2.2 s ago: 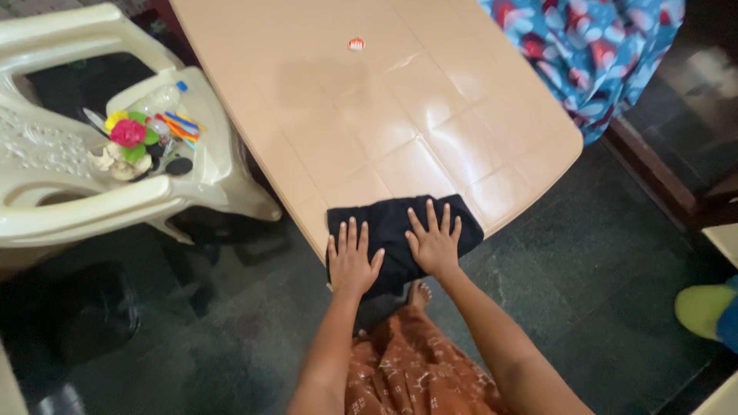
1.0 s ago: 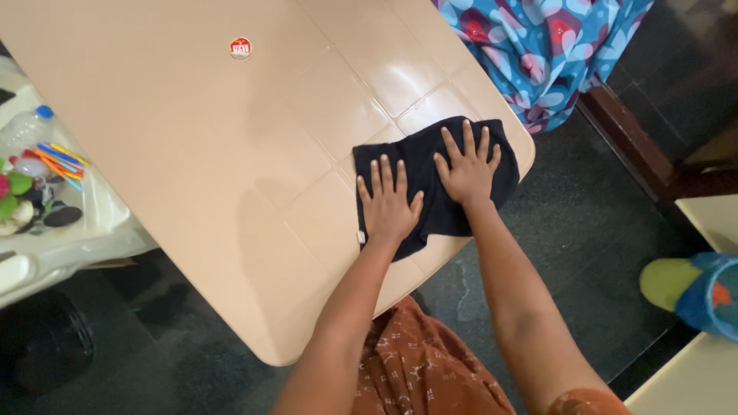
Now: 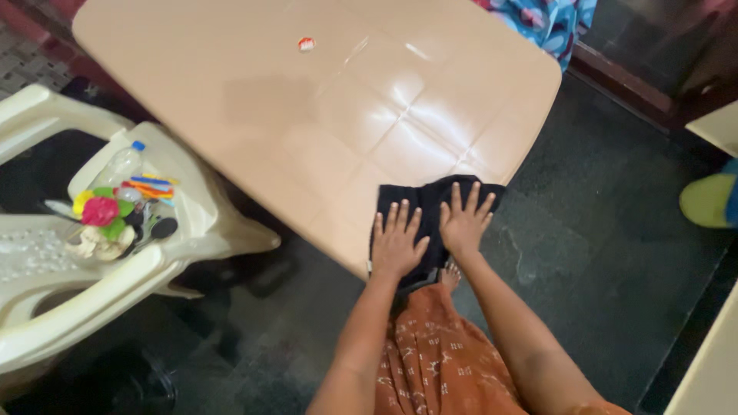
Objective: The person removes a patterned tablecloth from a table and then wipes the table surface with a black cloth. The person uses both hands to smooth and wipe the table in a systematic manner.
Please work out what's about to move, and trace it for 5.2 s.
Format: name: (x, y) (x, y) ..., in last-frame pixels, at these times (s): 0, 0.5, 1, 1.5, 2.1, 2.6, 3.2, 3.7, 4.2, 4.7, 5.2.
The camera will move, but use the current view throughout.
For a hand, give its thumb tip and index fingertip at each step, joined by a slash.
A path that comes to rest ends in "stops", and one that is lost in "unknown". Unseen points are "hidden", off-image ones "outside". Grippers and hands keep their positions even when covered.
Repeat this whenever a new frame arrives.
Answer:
black cloth: (431, 225) (384, 250) (354, 187) (344, 123) (331, 167) (330, 191) (342, 160) (382, 153) (447, 205) (347, 131) (271, 87)
left hand: (427, 239)/(417, 208) (371, 269)/(367, 240) (335, 191)/(319, 166) (329, 126)/(315, 100) (316, 160)/(304, 134) (316, 188)/(313, 159) (325, 164)/(321, 135) (361, 156)/(352, 131) (430, 214)/(437, 184) (327, 124)/(321, 96) (251, 82)/(246, 52)
right hand: (443, 207)/(456, 186) (384, 248)/(395, 223) (359, 163)/(369, 140) (350, 104)/(360, 83) (334, 156)/(344, 135) (336, 193)/(352, 175) (343, 140)/(355, 119) (395, 134)/(408, 115) (464, 197)/(485, 186) (361, 120)/(379, 105) (278, 84)/(296, 67)

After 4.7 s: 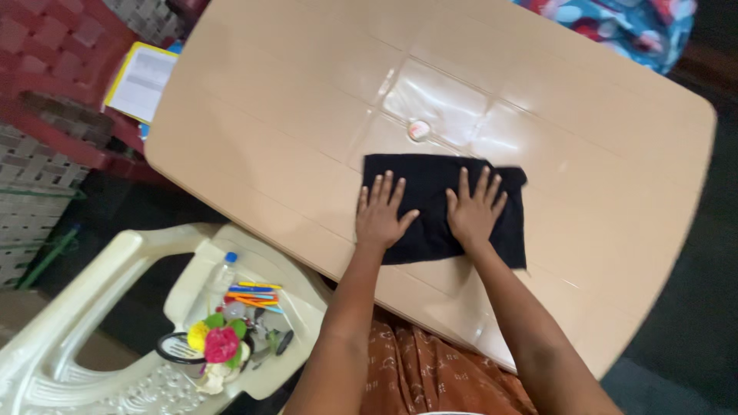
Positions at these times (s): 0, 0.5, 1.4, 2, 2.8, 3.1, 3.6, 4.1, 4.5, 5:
black cloth: (438, 210) (340, 179) (382, 222) (448, 251) (346, 195) (273, 143) (251, 154) (330, 212) (391, 251) (427, 260)
left hand: (417, 211)/(400, 177) (316, 178)/(299, 142) (364, 230)/(333, 213) (432, 259)/(412, 229) (330, 197)/(307, 168) (254, 145)/(221, 128) (234, 168)/(199, 167) (317, 233)/(286, 232) (373, 258)/(339, 254) (413, 264)/(387, 238)
right hand: (449, 191)/(465, 169) (347, 172)/(362, 147) (378, 218)/(375, 189) (442, 243)/(443, 218) (341, 187)/(345, 162) (266, 132)/(268, 106) (239, 155)/(228, 136) (311, 218)/(299, 198) (380, 250)/(370, 228) (424, 258)/(417, 234)

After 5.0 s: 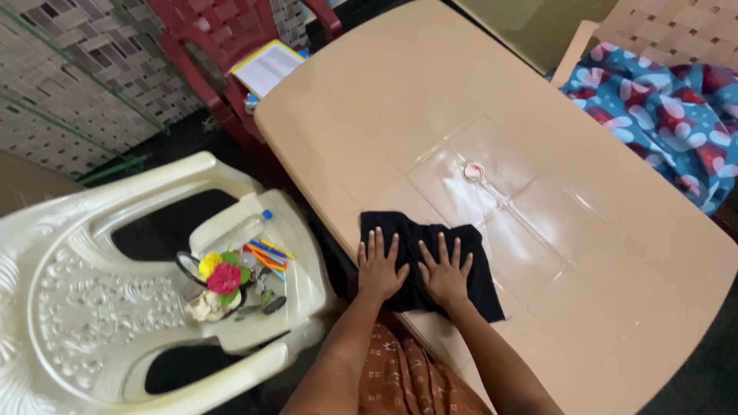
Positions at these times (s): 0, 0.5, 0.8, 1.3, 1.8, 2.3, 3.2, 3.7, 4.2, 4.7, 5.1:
black cloth: (422, 267) (409, 202) (381, 147) (393, 78) (442, 36) (453, 47) (420, 161) (412, 168) (415, 122) (442, 60) (513, 71)
left hand: (409, 265)/(396, 232) (394, 199)/(389, 168) (366, 139)/(355, 111) (371, 75)/(354, 61) (429, 26)/(412, 15) (444, 49)/(431, 27) (407, 162)/(395, 137) (401, 169)/(390, 143) (404, 123)/(394, 98) (433, 63)/(418, 44) (505, 74)/(494, 53)
right hand: (420, 265)/(422, 242) (404, 203)/(407, 183) (380, 157)/(385, 141) (390, 89)/(395, 71) (446, 31)/(453, 18) (452, 56)/(464, 40) (419, 174)/(429, 154) (410, 176)/(420, 156) (413, 129)/(423, 110) (442, 62)/(451, 46) (517, 74)/(529, 58)

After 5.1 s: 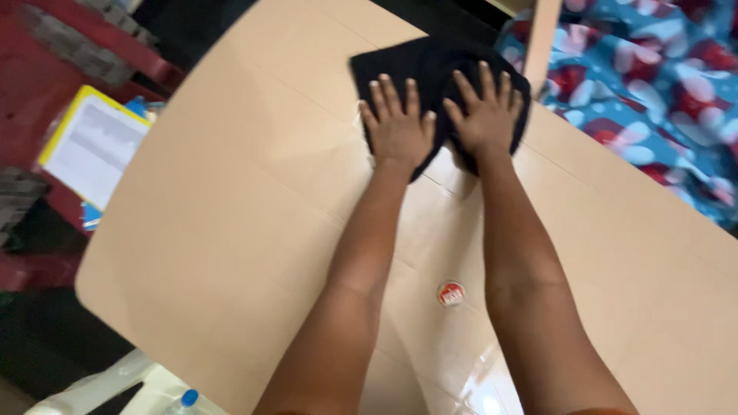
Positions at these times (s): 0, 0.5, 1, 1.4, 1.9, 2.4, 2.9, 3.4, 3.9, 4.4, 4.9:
black cloth: (441, 101) (522, 219) (504, 270) (464, 203) (236, 183) (324, 293) (449, 356) (371, 322) (372, 247) (391, 195) (469, 270)
left hand: (431, 114)/(407, 79) (509, 233)/(507, 193) (490, 274)/(495, 232) (449, 206)/(437, 164) (203, 183)/(165, 163) (299, 289)/(263, 269) (425, 346)/(425, 326) (314, 258)/(297, 236) (364, 248)/(344, 210) (381, 198)/(362, 160) (451, 281)/(451, 246)
right hand: (447, 103)/(459, 72) (525, 223)/(547, 198) (500, 276)/(523, 255) (457, 207)/(479, 182) (248, 205)/(245, 169) (339, 319)/(335, 284) (460, 370)/(458, 343) (416, 298)/(426, 261) (363, 242)/(360, 210) (383, 194)/(380, 163) (462, 261)/(469, 232)

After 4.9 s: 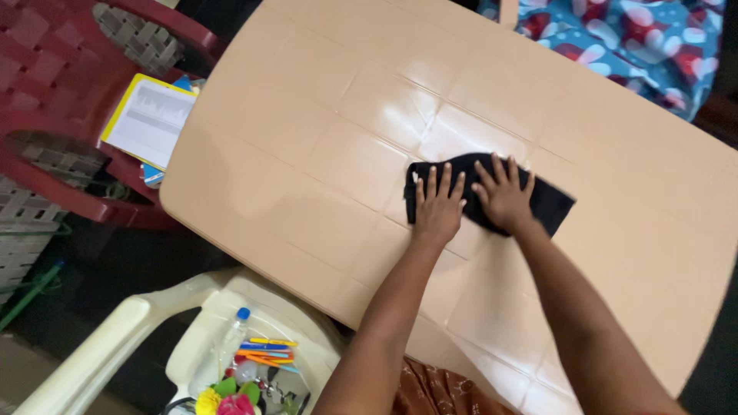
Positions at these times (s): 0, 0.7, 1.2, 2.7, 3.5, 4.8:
black cloth: (480, 194) (408, 234) (393, 147) (466, 275) (480, 251) (492, 289)
left hand: (465, 202)/(462, 172) (400, 225)/(389, 197) (388, 133)/(370, 109) (458, 283)/(467, 253) (490, 238)/(485, 211) (494, 289)/(481, 255)
right hand: (473, 189)/(477, 164) (408, 255)/(412, 221) (393, 157)/(397, 126) (475, 283)/(483, 250) (467, 266)/(483, 238) (499, 305)/(499, 276)

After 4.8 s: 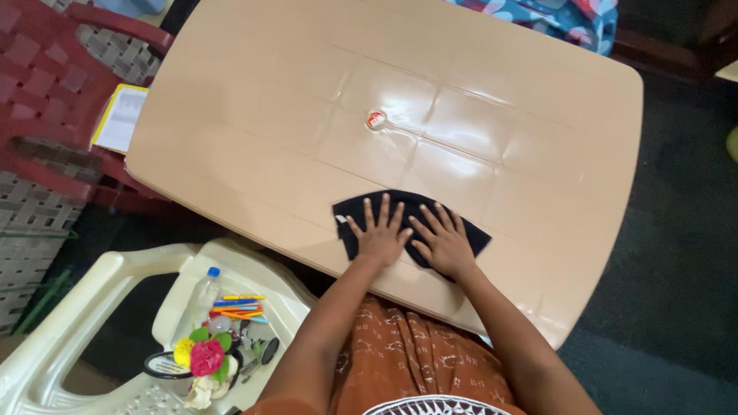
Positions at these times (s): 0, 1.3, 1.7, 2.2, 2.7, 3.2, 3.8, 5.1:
black cloth: (409, 231) (453, 132) (459, 95) (488, 46) (593, 102) (533, 194) (466, 231) (488, 77)
left hand: (411, 230)/(401, 203) (450, 136)/(450, 108) (458, 95)/(456, 68) (492, 41)/(483, 13) (595, 113)/(604, 83) (531, 206)/(539, 176) (464, 247)/(465, 211) (486, 87)/(487, 57)
right hand: (415, 243)/(412, 217) (452, 136)/(460, 114) (460, 96)/(466, 74) (492, 47)/(500, 23) (602, 107)/(620, 88) (538, 198)/(556, 180) (468, 237)/(481, 215) (490, 79)/(500, 57)

